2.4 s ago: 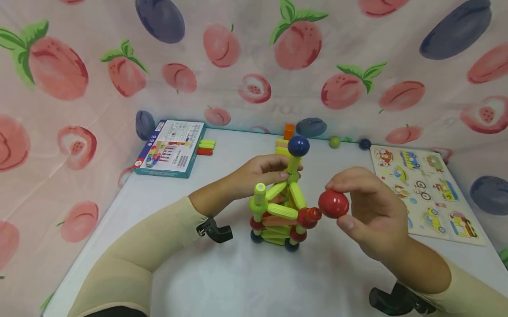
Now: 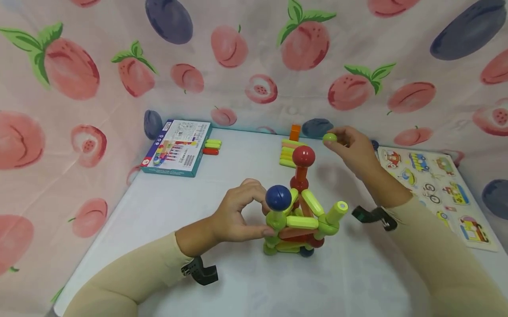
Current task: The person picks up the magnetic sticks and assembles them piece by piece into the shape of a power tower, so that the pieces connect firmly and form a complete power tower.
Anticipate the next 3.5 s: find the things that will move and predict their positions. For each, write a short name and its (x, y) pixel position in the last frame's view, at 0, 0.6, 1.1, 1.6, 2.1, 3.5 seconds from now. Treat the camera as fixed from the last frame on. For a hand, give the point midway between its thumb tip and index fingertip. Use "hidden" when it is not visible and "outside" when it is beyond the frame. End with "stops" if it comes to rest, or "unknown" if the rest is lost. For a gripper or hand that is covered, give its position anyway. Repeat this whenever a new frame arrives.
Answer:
green magnetic ball: (329, 139) (344, 203) stops
long green magnetic stick: (287, 163) (287, 163) (287, 163) (300, 172) (310, 179) (292, 147)
left hand: (273, 219) (272, 221) (272, 215) (277, 231) (272, 195) (271, 218)
right hand: (330, 140) (345, 197) (320, 188) (299, 168) (304, 172) (315, 242)

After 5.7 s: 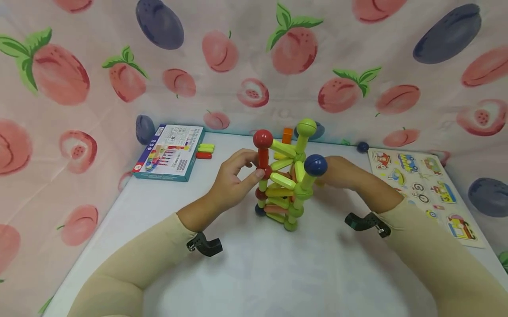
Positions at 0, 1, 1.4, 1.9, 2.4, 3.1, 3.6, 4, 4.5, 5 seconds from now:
long yellow magnetic stick: hidden hidden hidden hidden hidden hidden (301, 179) (326, 151) (301, 152) (305, 147)
left hand: (266, 164) (266, 165) (264, 166) (266, 185) (274, 190) (261, 161) stops
right hand: (312, 176) (307, 164) (316, 175) (313, 173) (302, 151) (296, 165) (304, 178) (320, 159) (300, 168) (307, 177)

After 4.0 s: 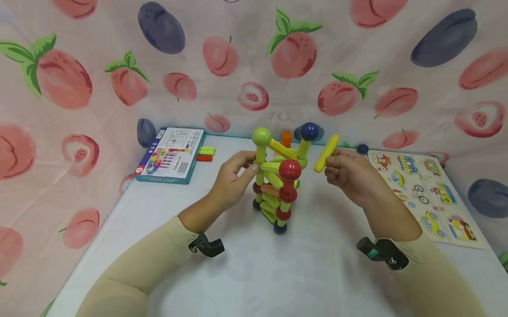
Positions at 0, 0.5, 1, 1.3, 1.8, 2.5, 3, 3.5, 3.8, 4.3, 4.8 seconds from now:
magnetic stick tower: (278, 185) (278, 185) (278, 185) (279, 185) (289, 182) (294, 183) (294, 183) (294, 183) (294, 183) (293, 183) (291, 186)
long yellow magnetic stick: (326, 152) (302, 154) (306, 149) (306, 149) (306, 149) (306, 149) (306, 149) (306, 149) (306, 149) (306, 149) hidden
short red magnetic stick: (205, 158) (205, 158) (205, 158) (205, 158) (205, 158) (208, 159) (265, 132) (287, 138) (291, 137) (311, 156) (311, 156)
left hand: (261, 161) (261, 161) (261, 162) (261, 163) (270, 177) (207, 158) (266, 136) (286, 140) (288, 137) (288, 139) (275, 160)
right hand: (320, 161) (301, 170) (308, 179) (293, 196) (319, 183) (326, 180) (326, 181) (325, 181) (325, 182) (321, 181) (320, 165)

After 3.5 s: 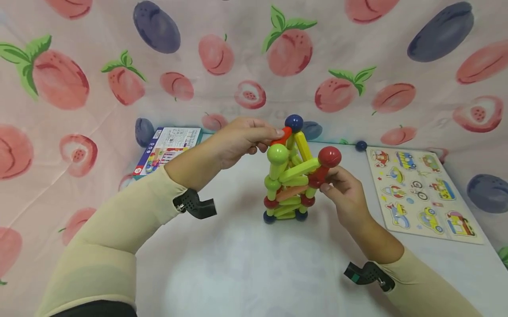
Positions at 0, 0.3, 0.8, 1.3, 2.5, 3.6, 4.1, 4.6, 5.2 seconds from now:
red magnetic ball: (329, 157) (329, 157) (329, 157) (329, 157) (329, 157) (329, 157) (329, 157) (329, 157) (309, 123)
short red magnetic stick: (283, 137) (287, 136) (309, 153) stops
short green magnetic stick: (204, 152) (204, 152) (204, 152) (204, 152) (215, 158) (293, 133) stops
left hand: (282, 138) (284, 135) (284, 137) (272, 158) (216, 157) (290, 133) (289, 134) (290, 125) (312, 117)
right hand: (322, 179) (322, 180) (317, 179) (317, 162) (323, 172) (322, 185) stops

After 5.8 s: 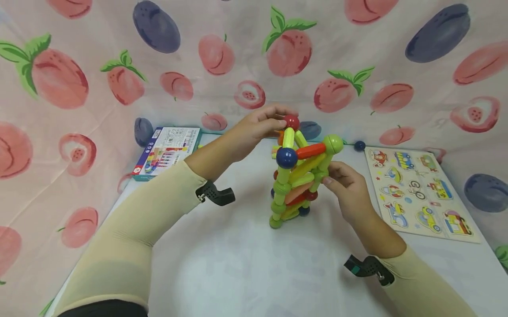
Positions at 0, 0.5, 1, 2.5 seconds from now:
magnetic stick tower: (295, 182) (294, 188) (297, 191) (300, 192)
red magnetic ball: (291, 122) (274, 158) (280, 171) (280, 171)
short green magnetic stick: (204, 147) (204, 147) hidden (288, 150)
left hand: (293, 121) (276, 158) (229, 134) (287, 152)

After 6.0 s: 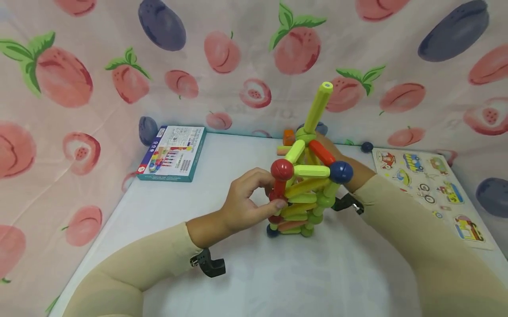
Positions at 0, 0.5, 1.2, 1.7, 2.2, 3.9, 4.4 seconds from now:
long salmon magnetic stick: (283, 152) (308, 143) (356, 125) (322, 112) (296, 102) stops
long green magnetic stick: (284, 148) (284, 148) (284, 148) (284, 148) hidden hidden (347, 116)
left hand: (284, 194) (282, 194) (283, 193) (283, 193) (288, 160) (275, 198) (276, 198)

